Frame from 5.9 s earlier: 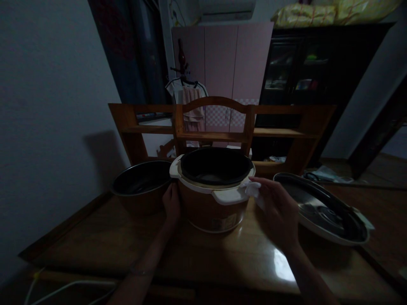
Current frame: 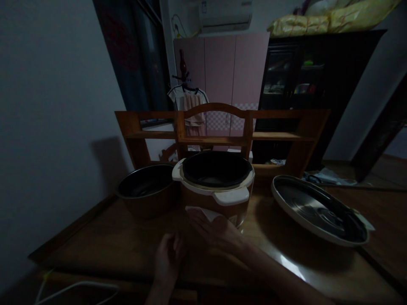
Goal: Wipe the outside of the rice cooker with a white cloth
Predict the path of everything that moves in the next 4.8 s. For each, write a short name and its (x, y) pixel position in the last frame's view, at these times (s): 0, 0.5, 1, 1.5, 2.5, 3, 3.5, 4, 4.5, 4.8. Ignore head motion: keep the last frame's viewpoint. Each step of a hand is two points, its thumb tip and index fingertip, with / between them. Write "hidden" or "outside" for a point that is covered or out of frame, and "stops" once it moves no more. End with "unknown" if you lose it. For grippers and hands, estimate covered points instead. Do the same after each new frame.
white cloth: (205, 214) (213, 214) (214, 215) (215, 214) (203, 212) (184, 197) (192, 208) (208, 214) (247, 201) (235, 213)
right hand: (206, 226)/(191, 220) (219, 220)/(203, 219) (218, 224)/(203, 227) (223, 225)/(207, 221) (212, 230)/(197, 219) (183, 222)/(182, 208) (196, 229)/(187, 216) (220, 232)/(205, 222) (250, 222)/(239, 210) (236, 233)/(223, 224)

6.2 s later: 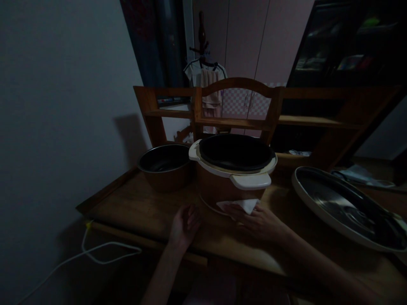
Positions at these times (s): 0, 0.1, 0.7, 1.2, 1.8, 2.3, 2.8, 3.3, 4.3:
white cloth: (240, 206) (241, 207) (244, 205) (233, 197) (228, 202) (239, 207) (266, 198) (265, 199) (263, 201)
right hand: (239, 226)/(229, 212) (241, 228)/(230, 213) (252, 225)/(239, 216) (248, 206)/(231, 199) (239, 217)/(224, 207) (251, 226)/(237, 219) (270, 214)/(262, 200) stops

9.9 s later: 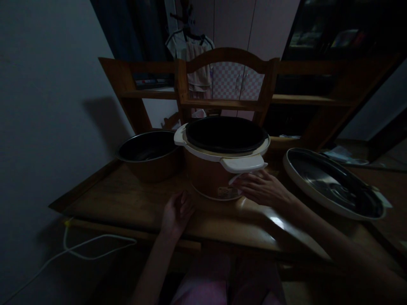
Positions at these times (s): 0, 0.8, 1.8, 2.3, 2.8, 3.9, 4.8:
white cloth: (242, 178) (234, 186) (243, 188) (240, 182) (240, 180) (238, 192) (242, 189)
right hand: (245, 191)/(233, 186) (244, 197)/(228, 193) (251, 201)/(237, 196) (256, 195)/(238, 188) (251, 194)/(238, 188) (250, 208)/(237, 200) (253, 208)/(239, 200)

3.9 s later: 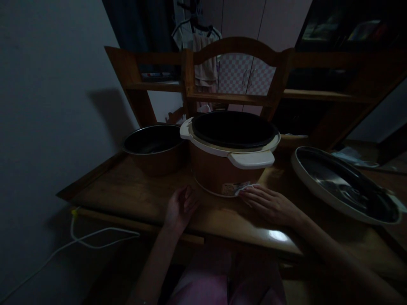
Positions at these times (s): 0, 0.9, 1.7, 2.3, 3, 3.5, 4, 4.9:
white cloth: (244, 189) (248, 186) (247, 187) (247, 187) (247, 187) (247, 187) (247, 186) (257, 181)
right hand: (255, 206)/(243, 197) (258, 206)/(244, 197) (257, 206)/(244, 197) (257, 205)/(244, 197) (258, 205)/(245, 197) (258, 205)/(244, 196) (258, 202)/(245, 194) (259, 194)/(256, 180)

